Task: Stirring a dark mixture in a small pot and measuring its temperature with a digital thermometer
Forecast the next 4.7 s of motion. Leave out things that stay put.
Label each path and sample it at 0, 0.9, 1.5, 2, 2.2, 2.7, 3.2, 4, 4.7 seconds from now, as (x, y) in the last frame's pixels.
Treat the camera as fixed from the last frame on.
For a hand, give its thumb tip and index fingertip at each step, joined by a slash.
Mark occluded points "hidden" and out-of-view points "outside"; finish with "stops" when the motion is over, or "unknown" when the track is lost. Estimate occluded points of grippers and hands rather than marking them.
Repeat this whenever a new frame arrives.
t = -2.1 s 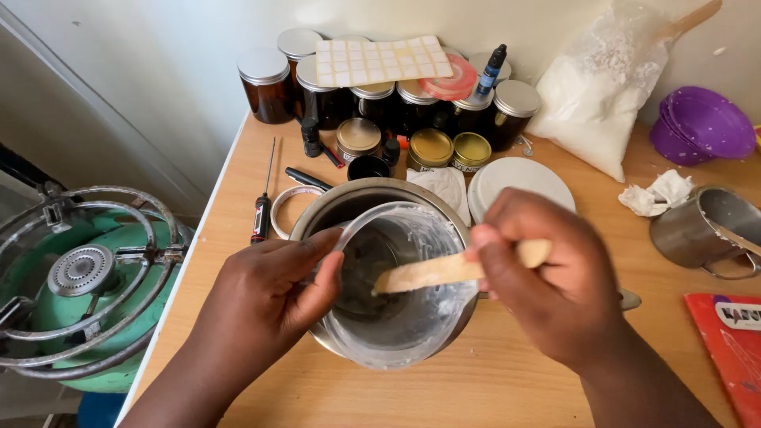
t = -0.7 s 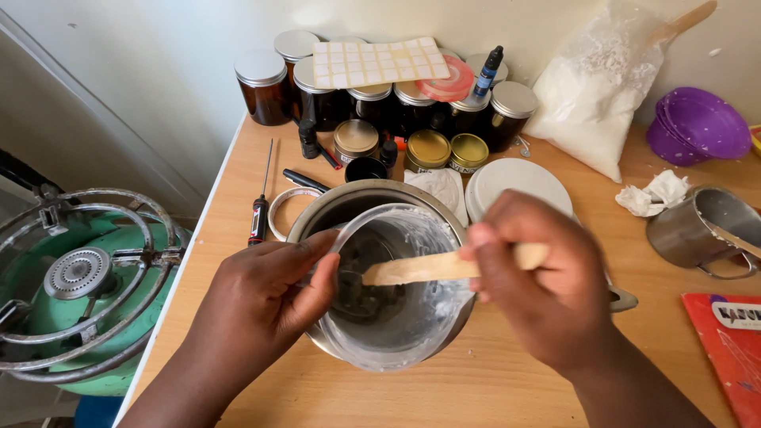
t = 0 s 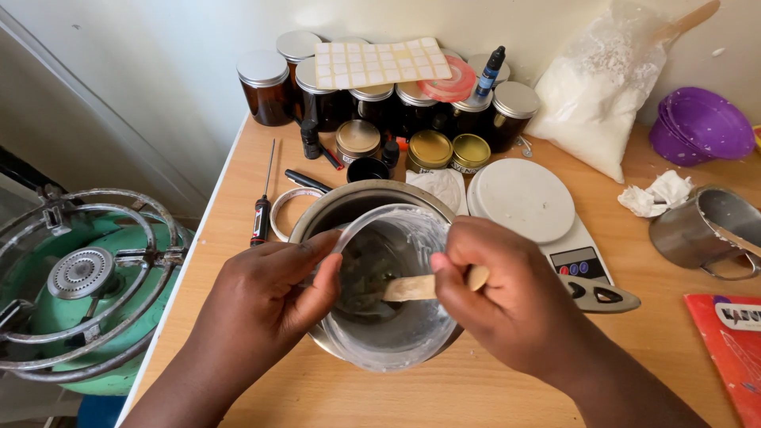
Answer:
flat wooden stirring stick: (433, 285) (413, 283) (428, 262) (425, 245) (413, 285) (419, 263) (418, 256) (403, 288) (411, 264)
right hand: (436, 259)/(472, 288) (418, 277)/(400, 252) (438, 262)/(418, 247) (450, 253)/(422, 242) (420, 287)/(396, 281) (432, 267)/(411, 257) (438, 266)/(409, 252) (422, 291)/(390, 280) (438, 266)/(410, 259)

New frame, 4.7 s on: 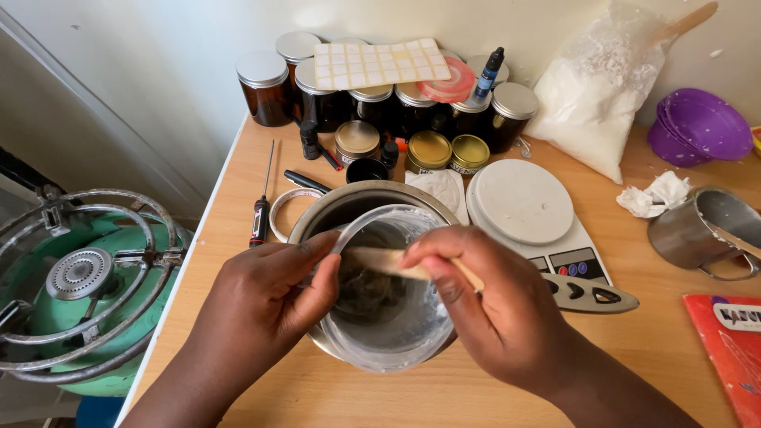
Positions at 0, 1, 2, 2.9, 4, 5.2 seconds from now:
flat wooden stirring stick: (410, 264) (407, 289) (402, 292) (423, 255) (400, 284) (422, 269)
right hand: (437, 266)/(409, 259) (418, 283)/(404, 283) (417, 290)/(398, 288) (441, 260)/(421, 250) (422, 291)/(402, 284) (432, 262)/(417, 251)

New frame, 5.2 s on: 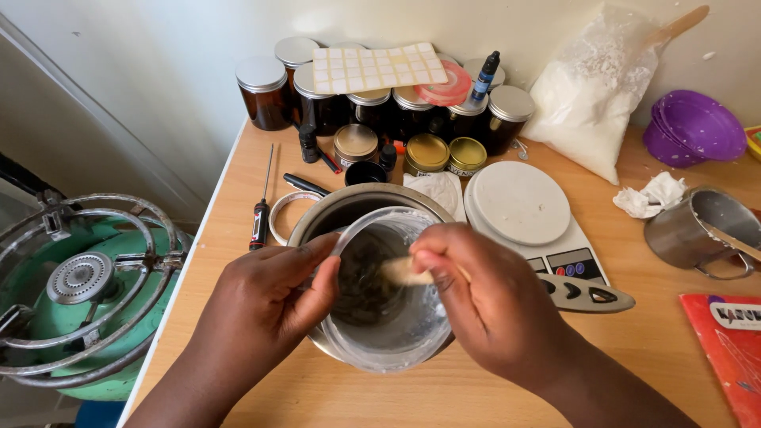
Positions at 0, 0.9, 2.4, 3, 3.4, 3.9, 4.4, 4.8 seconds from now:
flat wooden stirring stick: (420, 270) (387, 302) (409, 260) (403, 290) (410, 275) (401, 271) (399, 290) (418, 271)
right hand: (429, 262)/(415, 252) (411, 307)/(392, 303) (428, 275)/(417, 264) (413, 285)/(407, 292) (424, 274)/(413, 267) (424, 281)/(408, 270) (411, 293)/(404, 294) (433, 267)/(413, 252)

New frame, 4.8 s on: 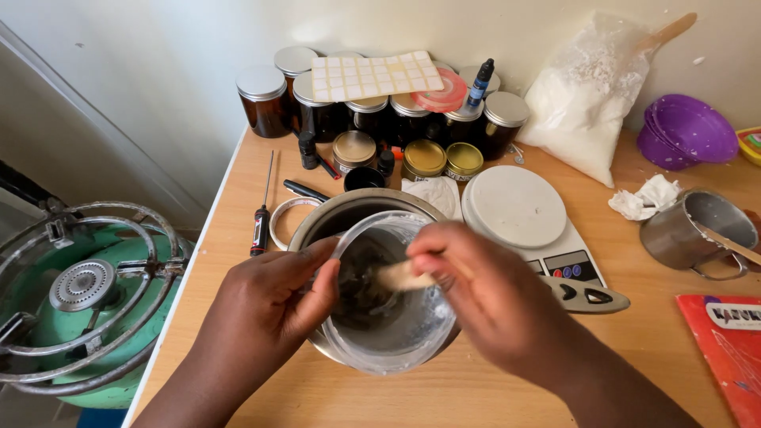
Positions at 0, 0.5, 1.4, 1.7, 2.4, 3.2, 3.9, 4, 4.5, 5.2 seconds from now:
flat wooden stirring stick: (416, 273) (484, 235) (456, 263) (445, 296) (445, 296) (445, 296) (469, 296) (450, 292) (495, 279) (633, 186)
steel mug with handle: (696, 231) (696, 231) (696, 231) (696, 231) (642, 223) (608, 209) stops
flat wooden stick with waxy tip: (732, 245) (732, 245) (732, 245) (731, 252) (729, 259) (707, 243) (670, 216) stops
right hand: (430, 268)/(411, 255) (514, 222)/(503, 219) (470, 233)/(470, 232) (557, 201)/(547, 203) (624, 216)/(642, 217) (594, 163)/(592, 183) (531, 301)/(517, 296) (538, 305)/(525, 292) (582, 265)/(578, 269) (735, 219)/(729, 214)

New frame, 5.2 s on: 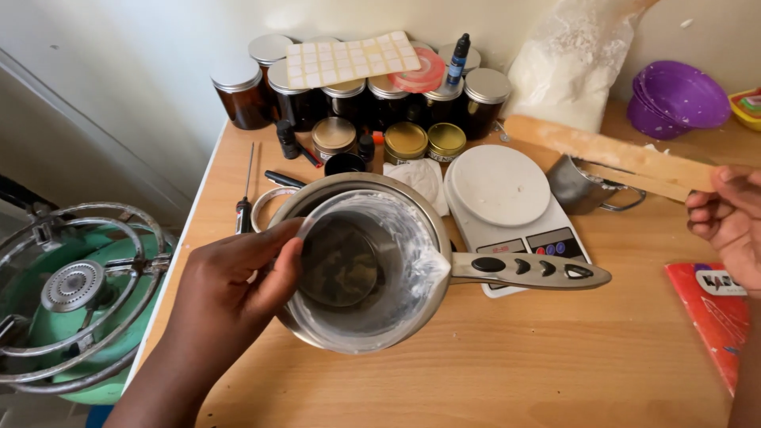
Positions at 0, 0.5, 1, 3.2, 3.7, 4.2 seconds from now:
flat wooden stirring stick: (618, 155) (652, 107) (626, 176) (609, 175) stops
left hand: (297, 248)/(314, 229) (299, 247)/(317, 232) (301, 247)/(319, 229) (300, 254)/(314, 226) (301, 260)/(310, 236) (304, 263)/(313, 235)
right hand: (722, 181)/(716, 177) (750, 135)/(712, 150) (689, 213)/(683, 214) (504, 356)/(545, 378) (412, 170)/(429, 191) (275, 162)/(290, 163)

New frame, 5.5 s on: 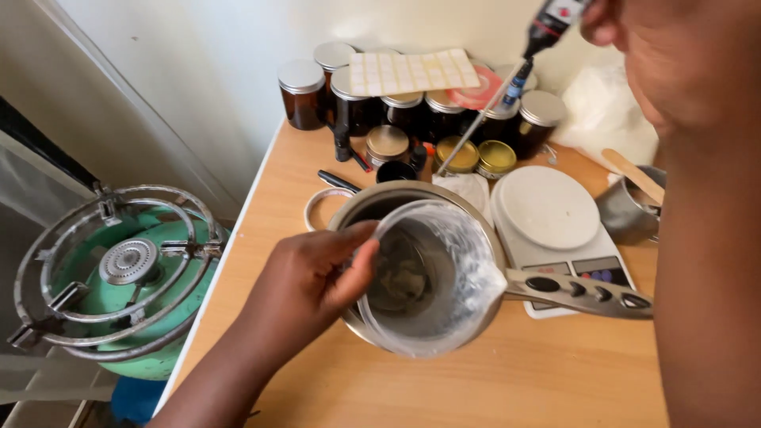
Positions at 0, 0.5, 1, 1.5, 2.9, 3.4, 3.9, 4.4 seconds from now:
black digital probe thermometer: hidden (500, 207) (462, 234) stops
left hand: (374, 251)/(385, 248) (367, 255)/(383, 249) (371, 256)/(381, 264) (370, 250)/(370, 272) (363, 243)/(356, 275) (365, 243)/(364, 272) (364, 244)/(367, 270) (364, 245)/(370, 267)

